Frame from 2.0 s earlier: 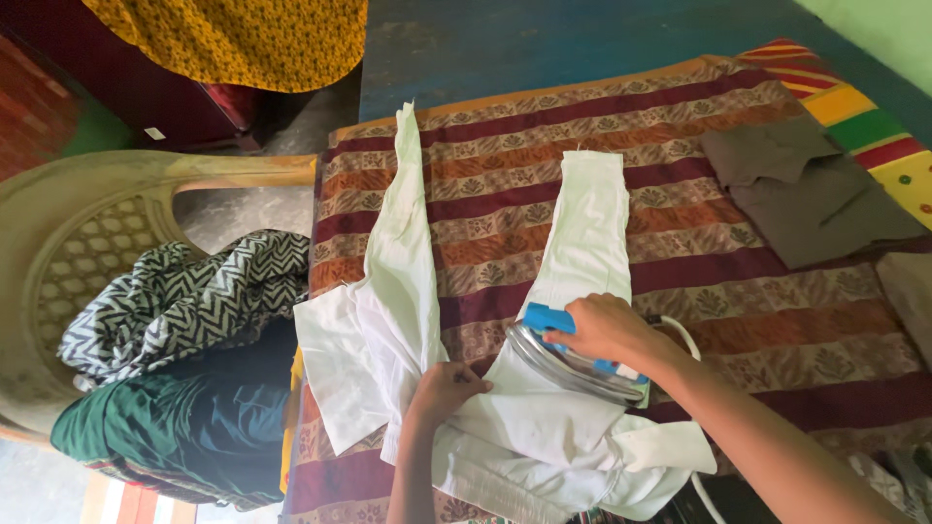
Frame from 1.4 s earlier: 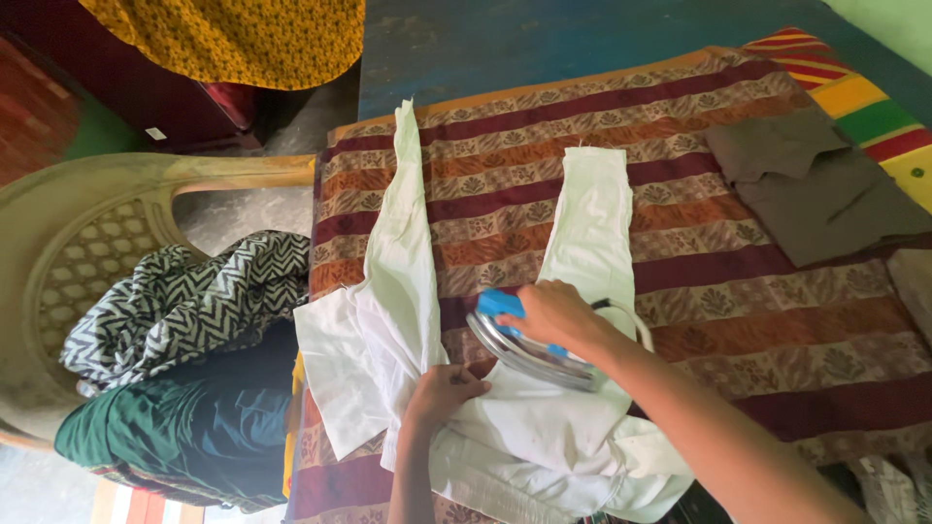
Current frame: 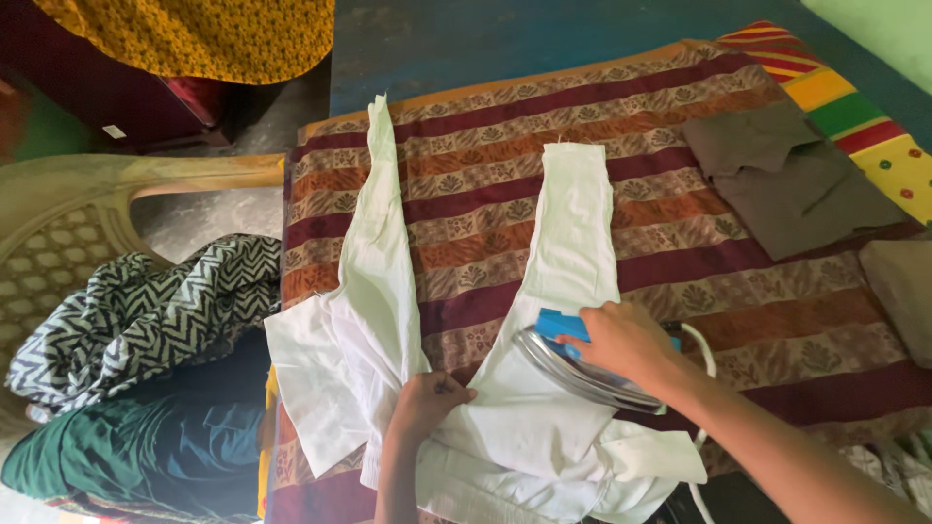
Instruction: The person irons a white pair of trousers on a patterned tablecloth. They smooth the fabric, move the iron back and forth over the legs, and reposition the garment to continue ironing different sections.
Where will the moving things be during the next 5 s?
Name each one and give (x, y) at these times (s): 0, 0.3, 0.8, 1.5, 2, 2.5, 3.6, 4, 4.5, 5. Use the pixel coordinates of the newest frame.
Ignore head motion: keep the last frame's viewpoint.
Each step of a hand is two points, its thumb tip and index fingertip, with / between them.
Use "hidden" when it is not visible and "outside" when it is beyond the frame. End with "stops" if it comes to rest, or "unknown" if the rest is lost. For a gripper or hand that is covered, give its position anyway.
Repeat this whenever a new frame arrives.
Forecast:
blue and silver clothes iron: (590, 362) (549, 333) (604, 340) (579, 326) (569, 330) (554, 278) (539, 282) (555, 316) (598, 331) (635, 340)
white trousers: (492, 415) (496, 411) (497, 405) (508, 398) stops
left hand: (473, 395)/(460, 397) (475, 390)/(463, 393) (476, 389)/(464, 390) (488, 355)/(467, 358) (477, 359)/(470, 370) (481, 358)/(476, 373) (474, 363)/(472, 376) stops
right hand: (560, 341)/(595, 332) (519, 304)/(552, 308) (581, 297)/(616, 314) (563, 273)/(576, 296) (562, 292)/(573, 272) (553, 236)/(570, 219) (533, 246)/(557, 225) (552, 281)/(571, 252) (597, 288)/(606, 259) (630, 300)/(634, 268)

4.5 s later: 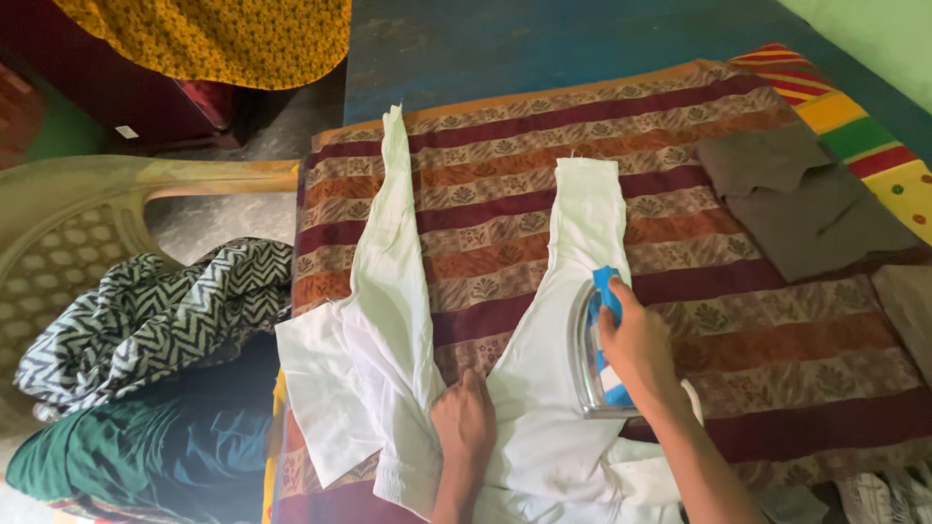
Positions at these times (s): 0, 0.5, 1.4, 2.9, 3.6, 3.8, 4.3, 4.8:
blue and silver clothes iron: (603, 346) (640, 356) (704, 294) (700, 292) (702, 295) (702, 295) (702, 296) (603, 281)
white trousers: (510, 408) (510, 405) (525, 399) (540, 411) (486, 423) (486, 423) (488, 422) (469, 425)
left hand: (478, 378)/(475, 389) (476, 374)/(474, 387) (515, 336)/(495, 344) (538, 347)/(515, 336) (590, 357)/(591, 329) (606, 393)/(603, 338) (628, 421)/(619, 375) (536, 361)/(517, 330)
right hand: (603, 304)/(613, 275) (635, 317)/(640, 285) (710, 258)/(720, 234) (706, 256)/(719, 229) (707, 257)/(722, 231) (706, 258)/(720, 232) (698, 269)/(708, 233) (592, 251)/(600, 217)

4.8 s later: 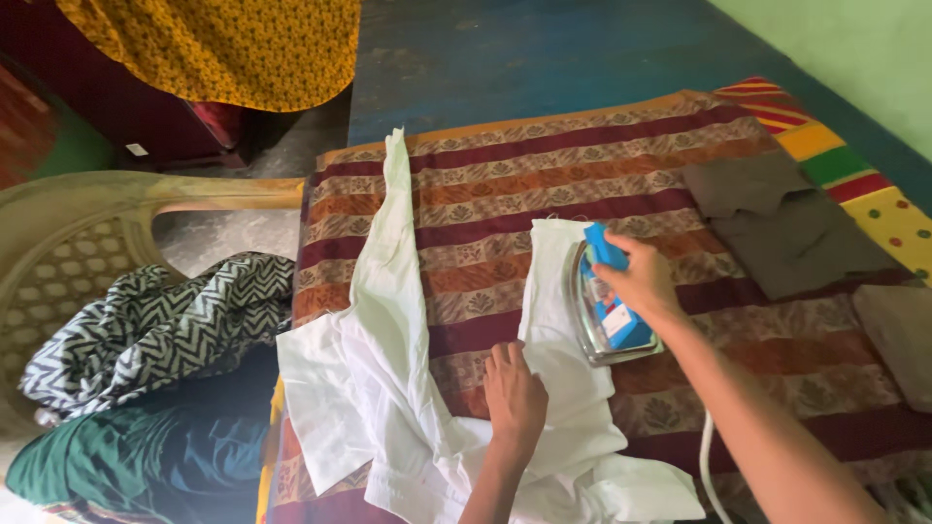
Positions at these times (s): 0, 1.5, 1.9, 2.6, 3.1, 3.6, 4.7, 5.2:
blue and silver clothes iron: (607, 298) (581, 315) (575, 293) (571, 299) (555, 307) (551, 318) (561, 327) (563, 322)
white trousers: (472, 440) (516, 440) stops
left hand: (539, 377)/(521, 346) (518, 338)/(511, 344) (529, 344)/(515, 350) (514, 349)/(511, 359) (506, 350)/(504, 357) stops
right hand: (596, 269)/(605, 235) (574, 289)/(582, 253) (570, 264)/(577, 228) (563, 269)/(576, 240) (550, 273)/(569, 246) (551, 283)/(567, 257) (558, 294)/(576, 260) (559, 291)/(572, 252)

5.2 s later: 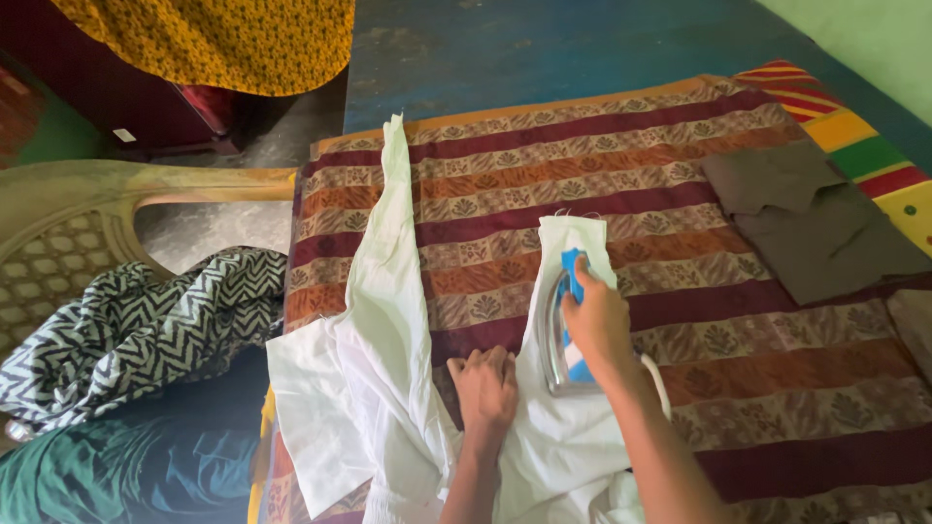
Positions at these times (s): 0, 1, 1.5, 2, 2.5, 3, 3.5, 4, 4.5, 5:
blue and silver clothes iron: (571, 326) (562, 296) (560, 297) (582, 307) (598, 323) (582, 294) (564, 257) (561, 262) (566, 272) (579, 283)
right hand: (566, 294)/(580, 252) (559, 262)/(584, 230) (557, 265)/(579, 232) (576, 281)/(583, 240) (593, 294)/(600, 256) (573, 266)/(577, 225) (554, 232)/(557, 197) (553, 235)/(554, 197) (561, 244)/(566, 208) (575, 254)/(582, 216)

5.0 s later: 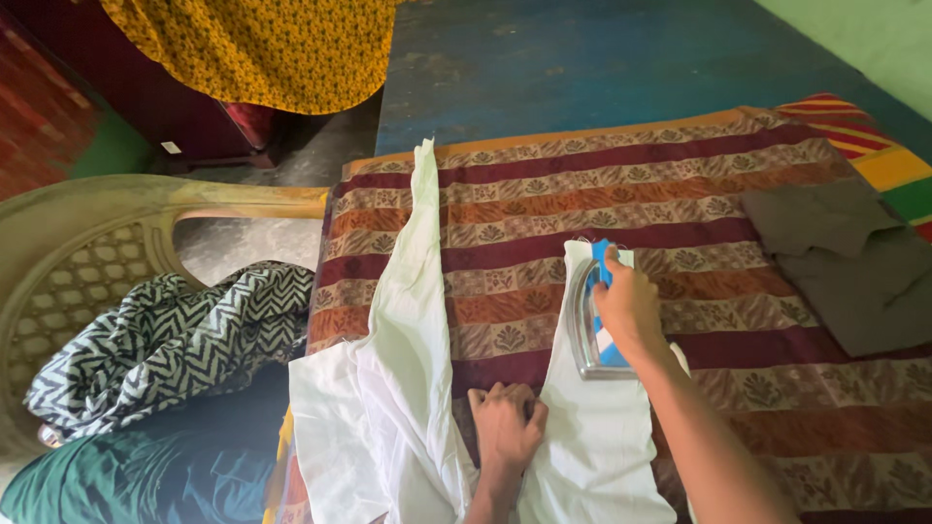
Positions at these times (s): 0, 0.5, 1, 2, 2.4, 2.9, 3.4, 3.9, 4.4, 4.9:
blue and silver clothes iron: (604, 313) (617, 320) (634, 317) (631, 320) (602, 266) (616, 300) (652, 379) (633, 289) (639, 331) (696, 404)
white trousers: (545, 472) (543, 470) (541, 478) (543, 481) (549, 469) (547, 479) (537, 482) (541, 477) (536, 490) (548, 490)
left hand: (540, 403)/(532, 412) (538, 400)/(530, 410) (534, 399)/(529, 406) (534, 400)/(531, 408) (538, 400)/(534, 409) (535, 396)/(531, 402) (533, 394)/(529, 400) (535, 392)/(531, 402) (536, 385)/(526, 399) (562, 349)/(534, 349)
right hand: (601, 284)/(610, 245) (614, 292)/(622, 253) (629, 290)/(636, 249) (624, 300)/(617, 256) (593, 242)/(587, 204) (609, 272)/(610, 235) (647, 342)/(656, 298) (629, 260)/(633, 222) (632, 302)/(632, 264) (692, 374)/(702, 327)

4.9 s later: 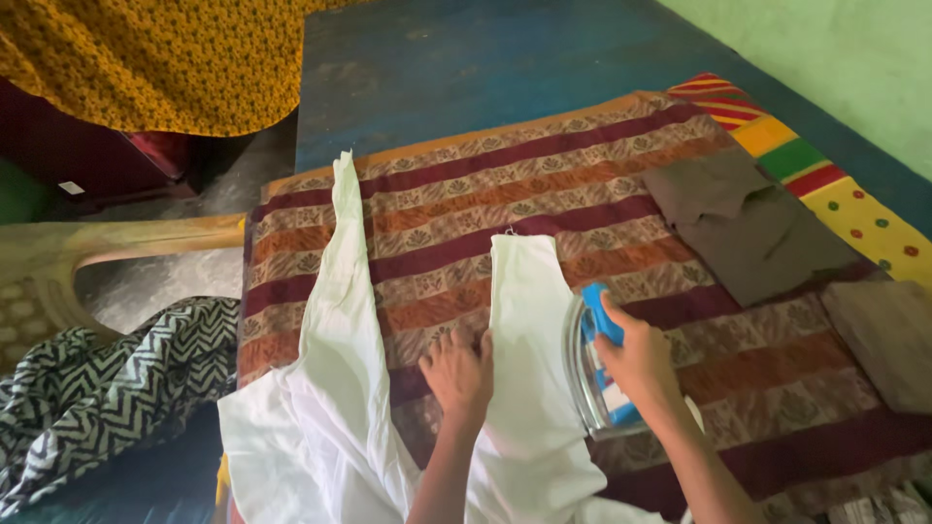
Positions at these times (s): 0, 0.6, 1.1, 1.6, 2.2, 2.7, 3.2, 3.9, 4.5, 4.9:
blue and silver clothes iron: (606, 364) (604, 355) (588, 343) (578, 326) (602, 359) (593, 370) (628, 392) (669, 379) (870, 301) outside
white trousers: (488, 469) (493, 459) (476, 461) (471, 459) (479, 462) (478, 469) (471, 474) (455, 471) (444, 461) (433, 470)
left hand: (487, 334)/(462, 338) (477, 312)/(475, 317) (462, 297)/(455, 302) (467, 316)/(461, 314) (476, 363)/(463, 366) (457, 369)/(451, 371) (460, 368)/(453, 371) (469, 365)/(447, 364) (477, 363)/(441, 355) (461, 367)/(436, 369)
right hand: (599, 337)/(604, 293) (599, 327)/(602, 285) (578, 316)/(580, 271) (571, 298)/(573, 255) (594, 337)/(589, 291) (580, 344)/(573, 301) (619, 365)/(617, 317) (659, 352)/(664, 347) (896, 313)/(905, 301) outside

